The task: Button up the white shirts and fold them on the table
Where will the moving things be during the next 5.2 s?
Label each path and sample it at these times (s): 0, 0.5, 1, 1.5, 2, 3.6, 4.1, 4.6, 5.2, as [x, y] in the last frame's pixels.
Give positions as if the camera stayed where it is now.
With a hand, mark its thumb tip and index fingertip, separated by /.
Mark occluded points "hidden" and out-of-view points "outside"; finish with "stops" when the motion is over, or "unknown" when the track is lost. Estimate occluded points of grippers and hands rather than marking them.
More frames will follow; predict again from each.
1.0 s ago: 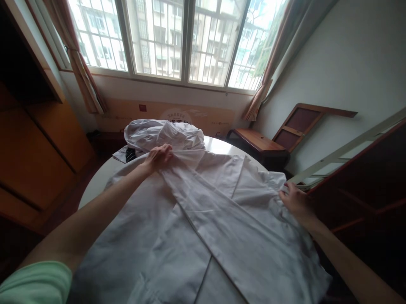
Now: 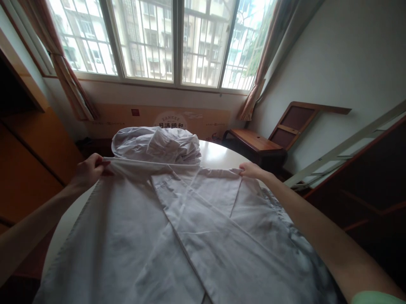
white long-sleeved shirt: [184, 232] [176, 215] [181, 217] [176, 228] [176, 228] [178, 243] [182, 221] [181, 223] [183, 230]
right hand: [238, 171]/[240, 172] [246, 157]/[246, 151] [198, 240]/[192, 223] [245, 303]/[232, 263] [296, 287]/[273, 267] outside [276, 221]/[275, 216] [291, 230]/[293, 228] [302, 247]/[299, 245]

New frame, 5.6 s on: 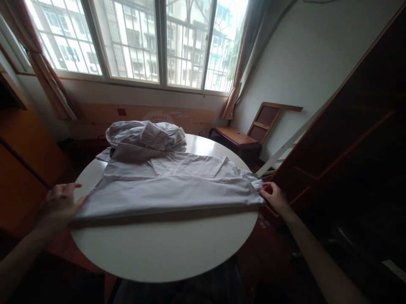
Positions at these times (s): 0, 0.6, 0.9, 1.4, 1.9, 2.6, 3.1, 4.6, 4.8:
white long-sleeved shirt: [173, 186] [175, 184] [174, 187] [173, 188] [173, 191] [170, 193] [169, 182] [167, 183] [169, 178]
left hand: [93, 188]/[85, 186] [177, 191]/[177, 181] [123, 187]/[121, 177] [103, 191]/[100, 183] [107, 168]/[107, 165] [127, 152]/[126, 153] [118, 141]/[115, 143] [83, 189]/[86, 184] [87, 163]/[84, 162]
right hand: [256, 187]/[259, 186] [186, 193]/[184, 183] [229, 191]/[228, 181] [242, 192]/[242, 182] [240, 176]/[239, 169] [219, 159]/[218, 156] [220, 150]/[220, 149] [241, 172]/[239, 172] [238, 156]/[239, 157]

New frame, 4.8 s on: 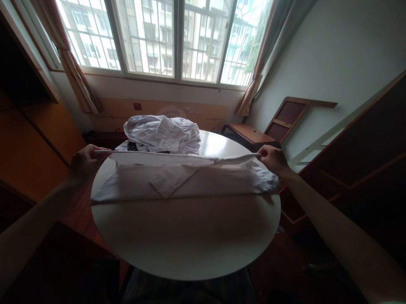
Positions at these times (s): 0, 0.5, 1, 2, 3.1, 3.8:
left hand: [108, 156]/[105, 154] [104, 188]/[108, 186] [100, 187]/[110, 184] [132, 160]/[128, 165] [177, 171]/[176, 164] [135, 169]/[131, 162]
right hand: [258, 156]/[259, 157] [255, 181]/[250, 181] [258, 179]/[249, 178] unknown

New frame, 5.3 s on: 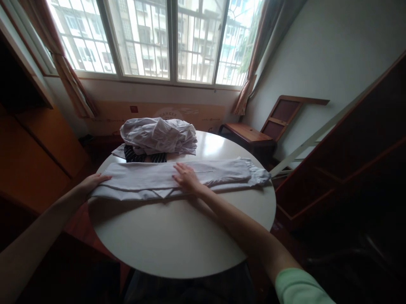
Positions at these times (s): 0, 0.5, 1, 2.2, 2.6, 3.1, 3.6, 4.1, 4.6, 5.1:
white long-sleeved shirt: [178, 178] [186, 175] [210, 175] [210, 176] [211, 174] [210, 175] [211, 176] [211, 179] stops
left hand: [112, 175]/[111, 179] [131, 147]/[135, 149] [192, 161]/[191, 159] [170, 182]/[179, 173] [177, 188]/[180, 177] [176, 158]/[175, 161] [178, 166]/[174, 169] [192, 196]/[185, 203] [190, 199]/[184, 204] [190, 200]/[182, 206]
right hand: [173, 176]/[173, 166] [170, 183]/[172, 173] [198, 159]/[190, 167] [208, 173]/[209, 173] [209, 173]/[212, 168] [206, 174]/[211, 169] [214, 177]/[214, 172] [236, 171]/[237, 178] [235, 209]/[234, 212] [235, 206]/[236, 212]

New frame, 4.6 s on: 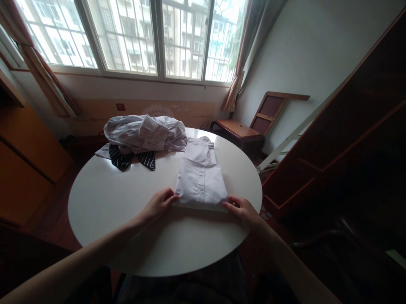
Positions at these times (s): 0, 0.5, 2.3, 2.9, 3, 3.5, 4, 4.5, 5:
white long-sleeved shirt: [200, 177] [200, 177] [204, 189] [196, 202] [195, 203] [199, 203] [204, 216] [208, 215] [203, 212]
left hand: [179, 196]/[173, 202] [178, 197]/[171, 203] [202, 188]/[204, 176] [162, 183]/[167, 175] [168, 196]/[173, 181] [193, 229]/[201, 202] [163, 180]/[163, 179] [185, 200]/[183, 192] [179, 188]/[178, 185]

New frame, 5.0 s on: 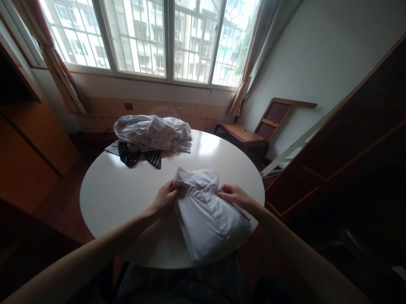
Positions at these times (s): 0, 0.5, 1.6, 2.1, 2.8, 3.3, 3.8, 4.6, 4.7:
white long-sleeved shirt: [206, 211] [197, 204] [214, 183] [212, 184] [192, 182] [189, 181] [189, 174] [187, 176] [187, 178]
left hand: [184, 186]/[184, 184] [184, 173]/[182, 178] [169, 185]/[167, 173] [189, 177]/[191, 180] [135, 179]/[134, 163] [120, 177]/[132, 171] unknown
right hand: [217, 195]/[218, 195] [212, 198]/[210, 194] unknown

